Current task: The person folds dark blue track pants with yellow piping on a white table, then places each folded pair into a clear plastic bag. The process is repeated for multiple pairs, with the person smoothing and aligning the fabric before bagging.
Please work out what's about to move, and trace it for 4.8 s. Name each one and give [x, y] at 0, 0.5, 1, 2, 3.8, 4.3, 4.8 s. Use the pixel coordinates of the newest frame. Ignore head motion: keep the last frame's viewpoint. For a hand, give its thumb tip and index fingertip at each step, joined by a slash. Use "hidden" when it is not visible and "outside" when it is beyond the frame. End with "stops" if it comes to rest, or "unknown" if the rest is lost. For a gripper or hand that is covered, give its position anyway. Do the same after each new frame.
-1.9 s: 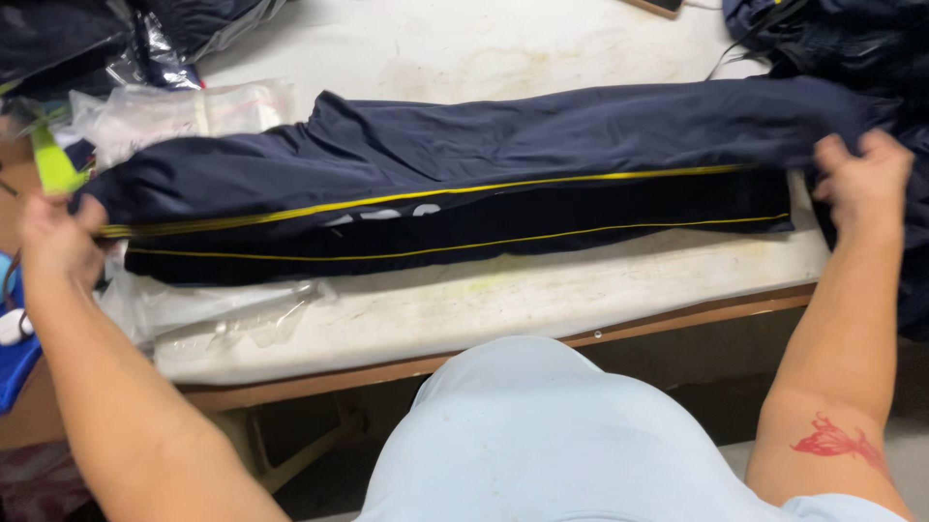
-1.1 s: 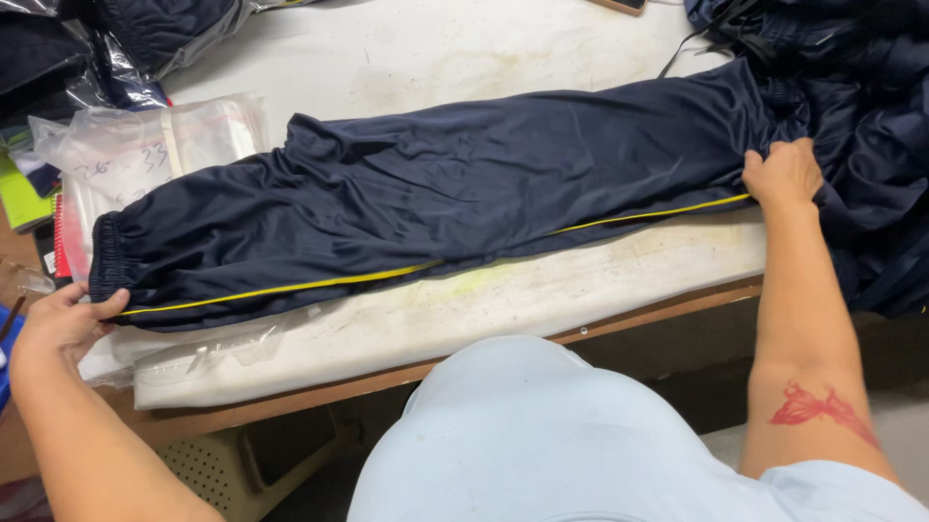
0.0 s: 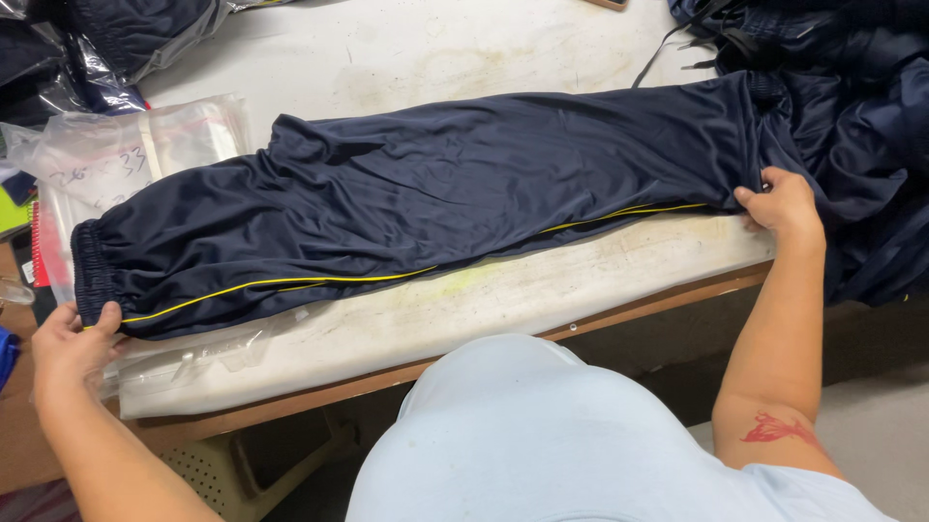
dark blue track pants with yellow piping: [436, 191] [446, 203] [428, 204] [444, 221] [440, 228] [463, 225] [385, 239]
left hand: [119, 307]/[107, 307] [90, 302]/[79, 294] [331, 299]/[304, 253] [274, 189]/[268, 170] [218, 230]/[192, 186] [489, 241]/[485, 195] [548, 193]/[523, 149]
right hand: [738, 193]/[757, 185] [781, 175]/[786, 178] [666, 180]/[683, 146] [733, 137]/[727, 120] [717, 142]/[758, 139] [725, 144]/[722, 155] [548, 188]/[575, 178]

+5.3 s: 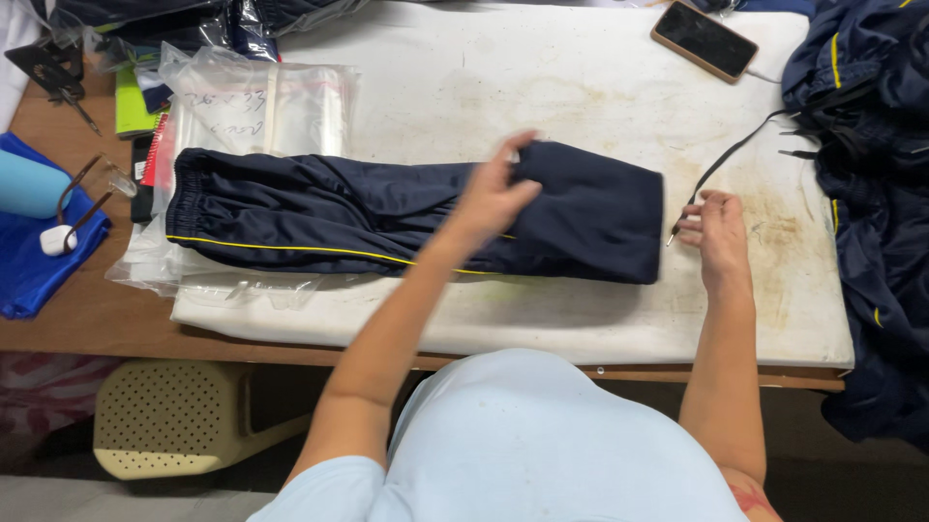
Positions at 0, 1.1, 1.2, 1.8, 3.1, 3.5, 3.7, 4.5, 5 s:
dark blue track pants with yellow piping: [428, 215] [499, 211] [495, 208] [494, 208] [500, 208] [497, 205] [497, 212] [484, 219] [482, 213]
left hand: [534, 190]/[537, 137] [393, 205]/[361, 202] [384, 207]/[361, 208] [359, 177]/[363, 164] [496, 209]/[511, 194] [651, 162]/[647, 153] [644, 157]/[642, 156] [374, 244]/[353, 243] [551, 262]/[560, 258]
right hand: [716, 192]/[703, 195] [629, 269]/[651, 231] [639, 259]/[647, 232] [641, 256]/[627, 246] [622, 227]/[633, 214] [646, 263]/[646, 251] [658, 268]/[656, 271] [568, 205]/[582, 170] [628, 180]/[633, 168]

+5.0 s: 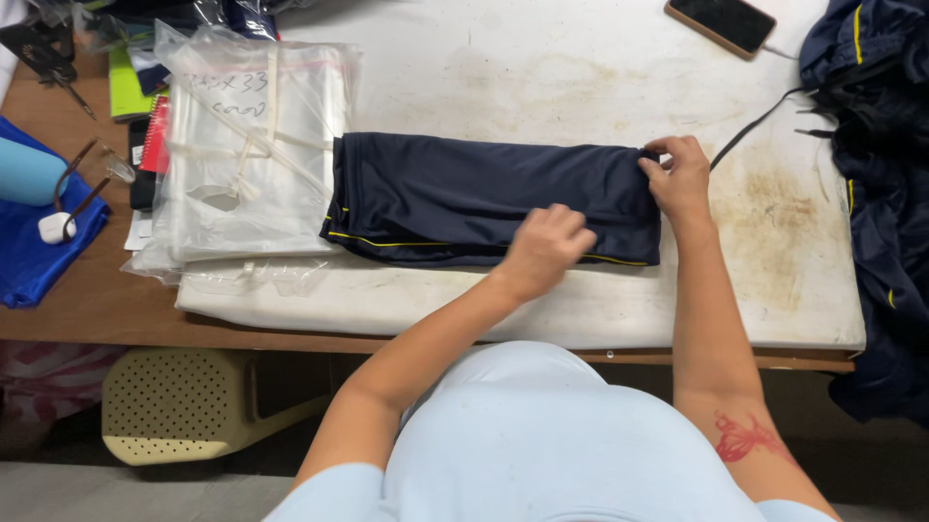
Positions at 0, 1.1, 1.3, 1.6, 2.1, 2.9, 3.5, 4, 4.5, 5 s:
dark blue track pants with yellow piping: [493, 200] [502, 205] [502, 208] [534, 211] [485, 203] [477, 146] [510, 174] [507, 174] [503, 185] [503, 191]
left hand: [568, 250]/[577, 245] [511, 205]/[503, 164] [489, 214]/[484, 172] [512, 238]/[519, 191] [542, 270]/[541, 239] [432, 165]/[406, 127] [463, 248]/[484, 224] [557, 245]/[562, 207] [556, 137]/[565, 105] [471, 217]/[452, 189]
right hand: [643, 165]/[649, 152] [592, 202]/[604, 164] [625, 191]/[668, 178] [679, 199]/[671, 185] [406, 186]/[426, 165] [503, 126]/[490, 67] [558, 259]/[533, 216] [575, 138]/[589, 154] [565, 201]/[570, 226] [539, 205]/[570, 197]

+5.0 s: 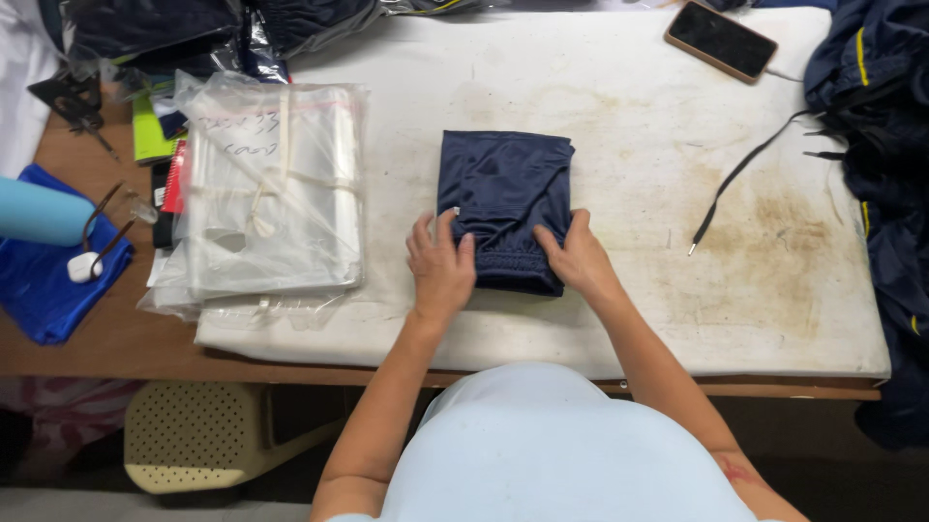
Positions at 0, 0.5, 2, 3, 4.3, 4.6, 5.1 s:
dark blue track pants with yellow piping: [504, 210] [506, 210] [497, 213] [499, 210] [501, 196] [539, 201] [582, 220]
clear plastic bag: hidden hidden hidden hidden [261, 197] [265, 214] [448, 244]
left hand: [471, 237]/[452, 210] [526, 170]/[529, 140] [448, 262]/[447, 246] [268, 270]/[226, 250] [255, 257]/[256, 251] [338, 260]/[341, 266] [469, 114]/[461, 145]
right hand: [540, 223]/[570, 215] [546, 282]/[550, 248] [503, 300]/[493, 255] [541, 286]/[506, 250] [533, 209]/[567, 207] [574, 214]/[590, 216] [483, 270]/[471, 247]

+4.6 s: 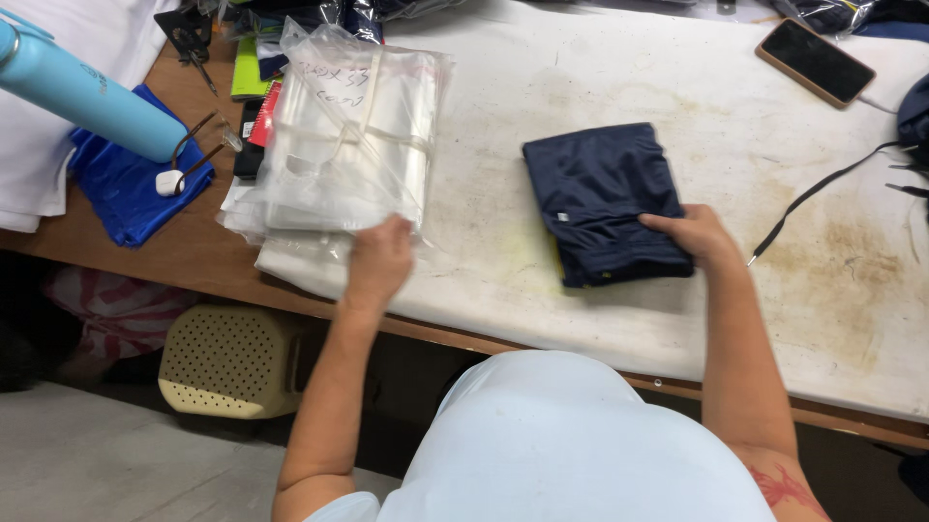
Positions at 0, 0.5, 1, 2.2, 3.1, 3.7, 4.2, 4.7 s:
dark blue track pants with yellow piping: [607, 203] [668, 217] [668, 217] [668, 217] [668, 217] [679, 296] [634, 296] [589, 260]
clear plastic bag: [348, 167] [520, 222] [529, 173] [524, 156] [563, 91] [517, 163] [514, 159] [514, 135]
left hand: [411, 221]/[410, 227] [578, 94]/[562, 124] [529, 265]/[543, 249] [542, 247]/[542, 221] [565, 218]/[541, 165] [505, 224]/[487, 183] [522, 252]/[538, 213] [503, 218]/[524, 199]
right hand: [642, 221]/[656, 227] [551, 253]/[542, 230] [607, 162]/[627, 135] [587, 186]/[598, 181] [622, 122]/[615, 120] [705, 223]/[742, 231] [634, 251]/[634, 237] [595, 199]/[625, 173]

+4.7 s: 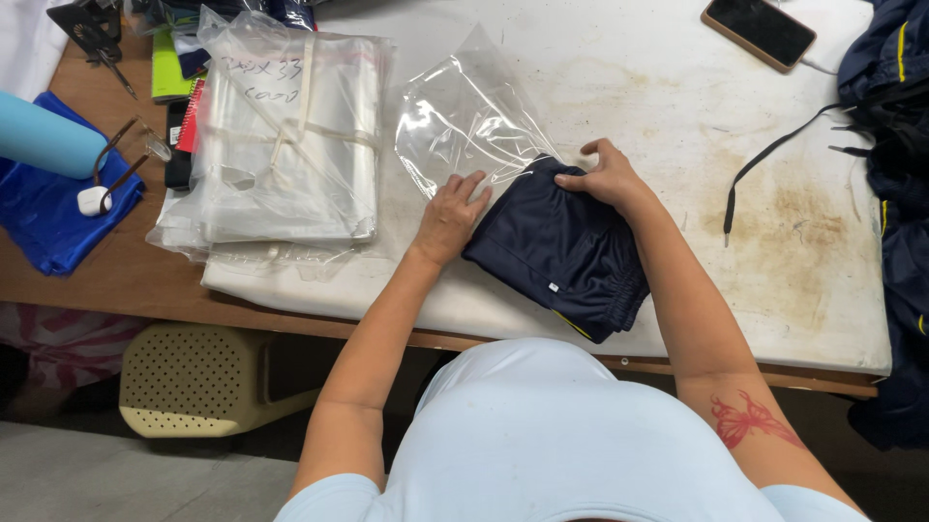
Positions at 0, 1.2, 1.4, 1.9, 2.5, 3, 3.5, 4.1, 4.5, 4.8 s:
dark blue track pants with yellow piping: [559, 246] [559, 209] [553, 217] [548, 229] [506, 143] [477, 116] [460, 118] [474, 123] stops
clear plastic bag: [470, 123] [467, 102] [475, 111] [520, 106] [480, 116] [476, 120] [465, 127] [476, 134] stops
left hand: [468, 210]/[487, 189] [480, 221]/[488, 191] [486, 214]/[443, 196] [490, 209]/[477, 179] [489, 223]/[465, 176] [502, 214]/[438, 171] [492, 221]/[417, 183] [465, 203]/[465, 164] [449, 221]/[407, 177] [446, 229]/[414, 191]
right hand: [559, 182]/[587, 152] [502, 240]/[483, 202] [576, 153]/[596, 104] [568, 293]/[578, 233] [550, 220]/[508, 184] [525, 187]/[480, 164] [548, 165]/[534, 142] [557, 164]/[563, 166] [555, 186]/[561, 186] [480, 234]/[485, 228]

